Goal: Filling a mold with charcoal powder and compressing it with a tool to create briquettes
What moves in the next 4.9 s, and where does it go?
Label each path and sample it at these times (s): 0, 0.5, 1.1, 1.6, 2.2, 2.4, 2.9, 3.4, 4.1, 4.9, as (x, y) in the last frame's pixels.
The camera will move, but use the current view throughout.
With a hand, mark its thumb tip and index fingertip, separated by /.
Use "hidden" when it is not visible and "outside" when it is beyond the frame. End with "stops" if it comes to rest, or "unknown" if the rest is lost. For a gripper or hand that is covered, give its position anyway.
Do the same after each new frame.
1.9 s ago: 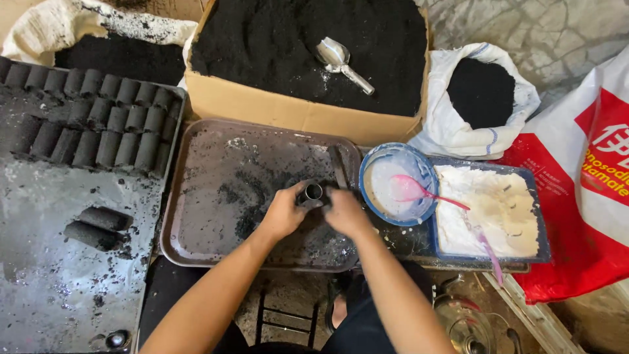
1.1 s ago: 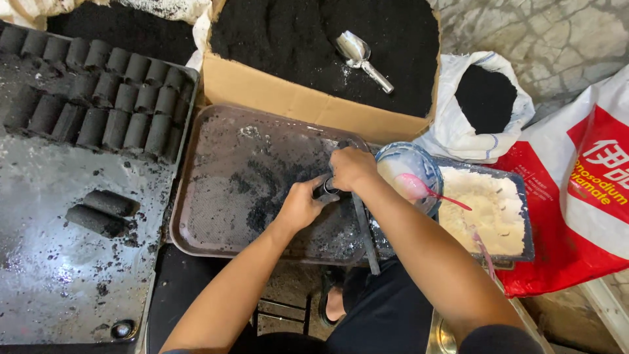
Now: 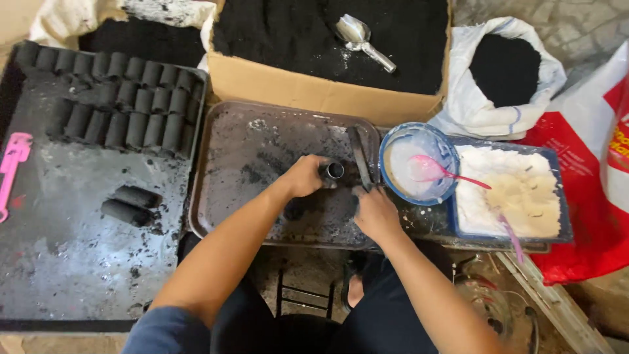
long dark tamping rod: (365, 177) (369, 185) (369, 202) (392, 195) (503, 162) (480, 130) (425, 109) (422, 110) (416, 103) (390, 110)
left hand: (333, 183)/(336, 174) (334, 185)/(338, 172) (288, 153)/(293, 141) (290, 179)/(293, 155) (362, 183)/(349, 156) (354, 180)/(347, 175) (345, 178)/(341, 176) stops
right hand: (360, 212)/(357, 194) (378, 225)/(370, 214) (374, 223)/(367, 225) (401, 200)/(374, 198) (515, 165)/(482, 149) (492, 143)/(465, 138) (412, 100)/(404, 114) (427, 104)/(402, 129) (424, 93)/(402, 115) (392, 105)/(381, 116)

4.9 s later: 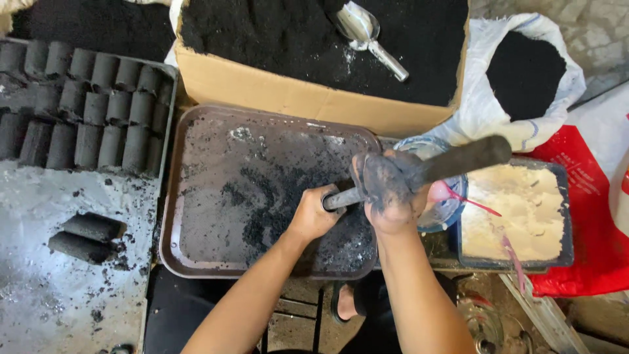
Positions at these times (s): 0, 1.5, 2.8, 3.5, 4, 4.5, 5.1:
metal tube mold: (328, 202) (329, 204) (325, 200) (329, 202) (331, 210) (333, 215) (327, 211)
long dark tamping rod: (418, 174) (468, 253) (423, 159) (414, 175) (535, 250) (535, 250) (481, 247)
left hand: (341, 208)/(338, 205) (340, 204)/(335, 205) (343, 202)/(334, 199) (345, 205)/(336, 201) (343, 206)/(324, 192) (350, 231)/(318, 175) (345, 210)/(341, 206)
right hand: (421, 166)/(402, 172) (466, 247)/(449, 241) (409, 148)/(416, 156) (419, 152)/(416, 167) (576, 249)/(555, 230) (544, 230)/(520, 236) (448, 204)/(431, 237)

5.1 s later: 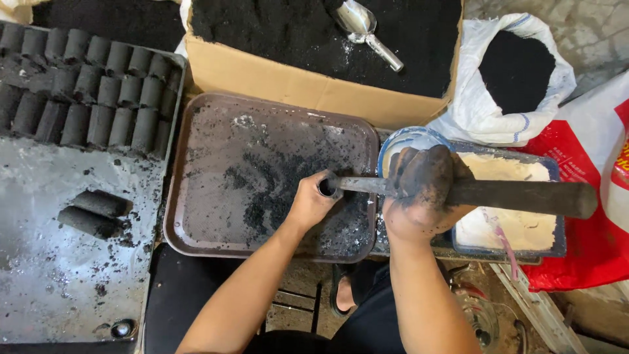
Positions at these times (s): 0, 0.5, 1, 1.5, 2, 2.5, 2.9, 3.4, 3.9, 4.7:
long dark tamping rod: (462, 192) (426, 194) (414, 145) (416, 138) (407, 172) (424, 217) (487, 210) (422, 175) (408, 161) (501, 209)
right hand: (433, 154)/(418, 187) (398, 175)/(407, 175) (399, 144)/(408, 139) (410, 141)/(416, 132) (408, 166)/(413, 150) (444, 216)/(450, 195) (504, 220)/(491, 178) (454, 177)/(435, 143) (433, 165)/(410, 141) (526, 206)/(518, 174)

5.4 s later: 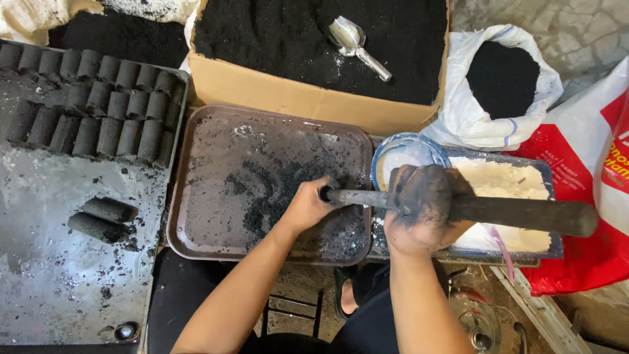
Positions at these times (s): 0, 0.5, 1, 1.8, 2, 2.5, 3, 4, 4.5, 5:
metal tube mold: (325, 195) (323, 194) (323, 190) (322, 192) (326, 193) (328, 196) (325, 197) (324, 199) (321, 199) (334, 205)
long dark tamping rod: (458, 208) (408, 207) (412, 156) (409, 178) (457, 201) (425, 179) (362, 226) (365, 229) (366, 210) (366, 210)
left hand: (350, 203)/(339, 191) (338, 198)/(333, 195) (335, 194)/(333, 188) (337, 195)/(332, 191) (338, 198)/(334, 196) (346, 203)/(339, 191) (331, 211)/(329, 188) (322, 214)/(324, 187) (289, 205)/(300, 177) (307, 199)/(329, 184)
right hand: (431, 180)/(429, 195) (388, 176)/(381, 174) (386, 149)/(385, 140) (375, 169)/(406, 153) (470, 199)/(449, 194) (429, 168)/(441, 168) (347, 222)/(362, 210) (375, 260)/(365, 255) (308, 206)/(321, 186) (322, 213)/(326, 197)

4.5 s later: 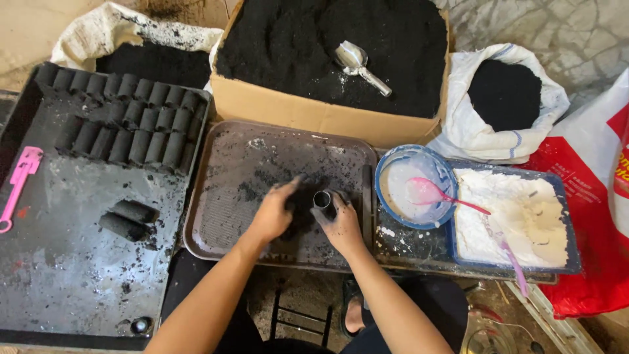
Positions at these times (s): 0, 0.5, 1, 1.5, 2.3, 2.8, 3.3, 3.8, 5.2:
metal tube mold: (323, 203) (336, 210) (331, 206) stops
left hand: (292, 206)/(304, 181) (310, 202)/(331, 189) (295, 244)/(269, 192) (306, 219)/(307, 178) (290, 232)/(297, 225) (299, 199)/(302, 199) (322, 192)/(334, 193) (328, 190)/(340, 191) (303, 237)/(268, 189)
right hand: (311, 208)/(324, 191) (325, 217)/(328, 202) (321, 212)/(326, 197) (320, 209)/(324, 194) (320, 208)/(325, 196) (320, 207)/(327, 194) (322, 208)/(328, 195) (324, 209)/(331, 189) (317, 209)/(327, 192)

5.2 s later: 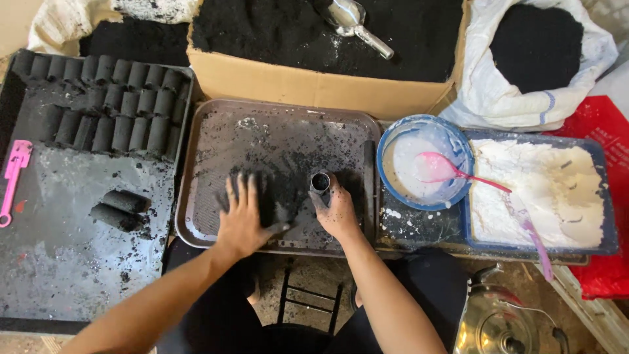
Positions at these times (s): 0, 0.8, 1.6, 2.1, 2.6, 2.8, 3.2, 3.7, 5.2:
left hand: (293, 226)/(253, 174) (297, 205)/(305, 189) (254, 200)/(268, 199) (315, 185)/(321, 182) (322, 184)/(331, 184) (323, 185)/(332, 183) (321, 186)/(329, 184) (306, 187)/(319, 174) (300, 194)/(256, 151)

